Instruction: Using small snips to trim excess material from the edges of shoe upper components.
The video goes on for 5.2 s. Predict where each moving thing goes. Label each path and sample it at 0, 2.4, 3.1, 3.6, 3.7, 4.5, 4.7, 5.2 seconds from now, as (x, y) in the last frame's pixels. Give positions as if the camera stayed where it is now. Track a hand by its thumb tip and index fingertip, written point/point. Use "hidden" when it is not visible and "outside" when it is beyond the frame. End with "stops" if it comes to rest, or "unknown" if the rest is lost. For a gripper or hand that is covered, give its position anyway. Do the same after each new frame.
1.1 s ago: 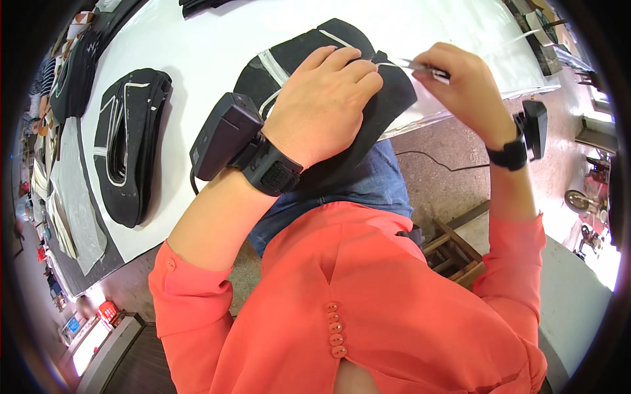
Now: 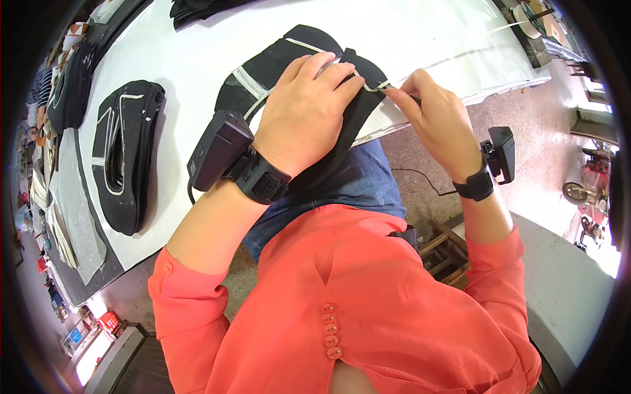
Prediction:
small metal thread snips: (414, 99) (327, 87) (362, 98) (352, 105) (350, 106) (396, 98) (471, 85) (426, 53)
black shoe upper with white trim: (301, 89) (132, 154) (125, 158) stops
black U-shaped shoe upper: hidden hidden outside outside outside (268, 14) (275, 111) (268, 111)
thin white reinforcing tape: (444, 61) (447, 49) (447, 49) (447, 49) (447, 49) (447, 49) (450, 49) (433, 63)
left hand: (327, 99)/(358, 79) (109, 223)/(99, 217) (173, 85)/(164, 59) outside outside (240, 104)/(243, 88) (264, 173)/(267, 152) (251, 172)/(240, 147)
right hand: (388, 92)/(410, 98) (311, 91)/(308, 85) (339, 95)/(335, 90) (345, 106)/(333, 97) (343, 109)/(331, 98) (365, 88)/(364, 98) (434, 59)/(432, 96) (427, 64)/(423, 53)

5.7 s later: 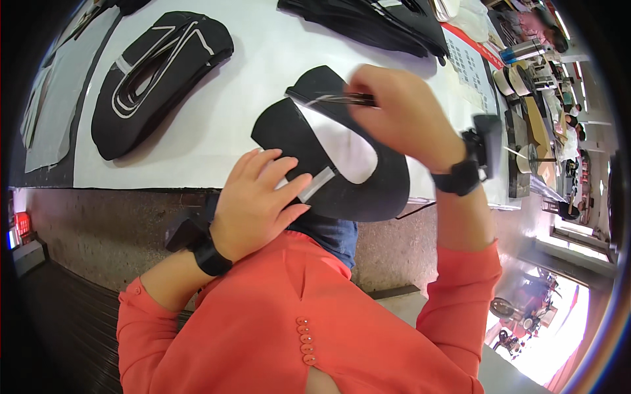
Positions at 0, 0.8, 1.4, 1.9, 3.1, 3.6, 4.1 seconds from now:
small metal thread snips: (350, 98) (314, 105) (306, 95) (310, 102) (330, 173) (326, 184) (354, 172)
black U-shaped shoe upper: (330, 153) (320, 156) (318, 156) (324, 156) (336, 139) (340, 137) (327, 134)
thin white reinforcing tape: (320, 98) (302, 141) (299, 134) (305, 116) (326, 142) (325, 141) (324, 148)
left hand: (294, 208)/(307, 178) (272, 183)/(271, 151) (275, 186)/(282, 149) (276, 155)/(294, 137) (282, 144)/(300, 126) (289, 161)/(300, 130) (299, 188)/(311, 159)
right hand: (355, 100)/(358, 92) (306, 122)/(314, 120) (304, 111)/(310, 105) (307, 113)/(307, 107) (336, 180)/(329, 151) (323, 201)/(329, 151) (347, 177)/(330, 148)

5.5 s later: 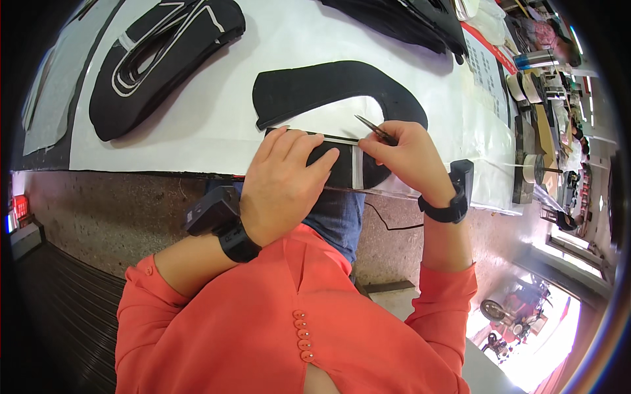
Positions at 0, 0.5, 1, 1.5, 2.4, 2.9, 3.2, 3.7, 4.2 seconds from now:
small metal thread snips: (378, 131) (372, 131) (387, 132) (377, 142) (373, 131) (435, 133) (481, 150) (283, 154) (503, 170)
black U-shaped shoe upper: (340, 123) (338, 123) (340, 122) (331, 127) (325, 122) (321, 130) (328, 126) (334, 108) (308, 109)
thin white reinforcing tape: (343, 140) (352, 140) (364, 144) (356, 154) (363, 147) (390, 144) (426, 151) (403, 139) (455, 133)
left hand: (320, 174)/(335, 150) (328, 182)/(347, 163) (333, 179)/(349, 164) (333, 187)/(344, 175) (350, 186)/(362, 173) (338, 196)/(354, 172) (340, 193)/(355, 170) (335, 187)/(340, 168) (301, 183)/(319, 160)
right hand: (363, 142)/(370, 149) (362, 144)/(370, 147) (376, 146)/(385, 147) (367, 156)/(373, 154) (370, 148)/(376, 144) (428, 143)/(428, 138) (472, 154)/(473, 152) (304, 154)/(303, 140) (490, 144)/(494, 146)

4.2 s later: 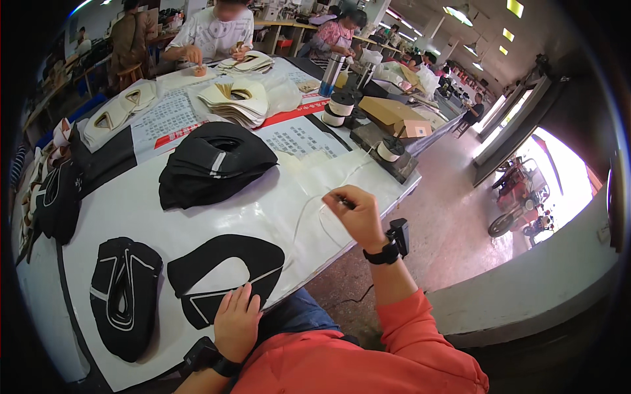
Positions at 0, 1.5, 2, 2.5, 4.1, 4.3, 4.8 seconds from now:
small metal thread snips: (346, 202) (263, 265) (266, 271) (266, 271) (259, 274) (260, 261) (274, 265)
thin white reinforcing tape: (301, 219) (257, 277) (257, 278) (260, 276) (254, 283) (262, 280) (261, 277)
right hand: (324, 201)/(329, 197) (268, 271)/(264, 263) (268, 277)/(269, 270) (272, 275)/(271, 268) (263, 280)/(263, 272) (257, 268)/(259, 263) (277, 271)/(275, 264)

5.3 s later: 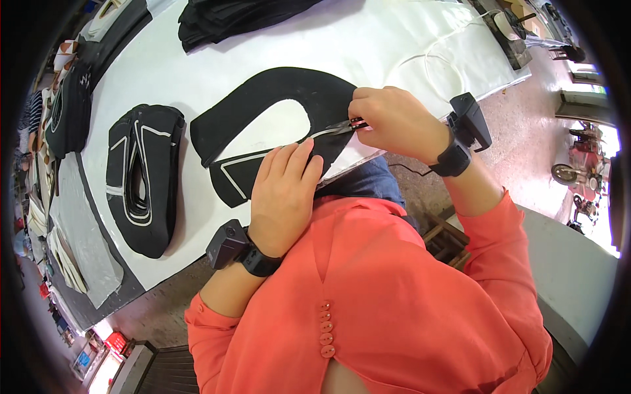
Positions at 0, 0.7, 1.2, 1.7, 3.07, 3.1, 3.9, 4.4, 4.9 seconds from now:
small metal thread snips: (350, 124) (360, 106) (361, 114) (362, 103) (313, 107) (313, 110) (315, 110) (322, 105) (320, 103)
black U-shaped shoe upper: (274, 130) (273, 131) (273, 132) (272, 133) (275, 127) (276, 125) (278, 117) stops
thin white reinforcing tape: (331, 131) (335, 130) (337, 129) (337, 130) (317, 132) (316, 133) (315, 135) (317, 132) (318, 125)
left hand: (309, 175)/(315, 158) (304, 175)/(316, 157) (315, 167)/(328, 140) (317, 170)/(327, 143) (309, 170)/(317, 150) (309, 173)/(317, 152) (302, 171)/(311, 156) (303, 170)/(311, 159) (311, 161)/(318, 152)
right hand: (364, 127)/(361, 120) (369, 116)/(365, 107) (369, 118)/(366, 110) (354, 115)/(357, 113) (324, 123)/(331, 115) (324, 124)/(332, 117) (323, 127)/(330, 121) (328, 122)/(335, 116) (328, 119)/(334, 110)

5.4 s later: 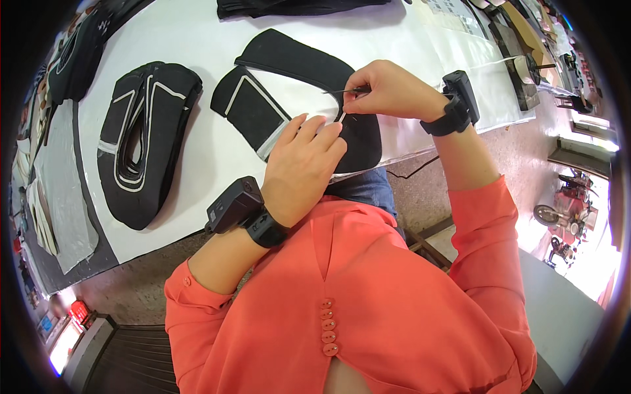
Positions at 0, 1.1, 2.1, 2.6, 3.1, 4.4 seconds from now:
small metal thread snips: (350, 92) (342, 122) (345, 110) (337, 117) (338, 115) (347, 94)
black U-shaped shoe upper: (299, 103) (309, 106) (308, 106) (310, 109) (315, 112) (309, 123)
thin white reinforcing tape: (341, 117) (331, 138) (337, 133) (332, 137) (334, 139) (339, 127)
left hand: (324, 154)/(334, 147) (318, 174)/(328, 158) (328, 168)/(334, 156) stops
right hand: (351, 110)/(357, 105) (341, 135)/(346, 133) (347, 124)/(352, 120) (342, 132)/(351, 124) (344, 132)/(352, 124) (348, 113)/(357, 108)

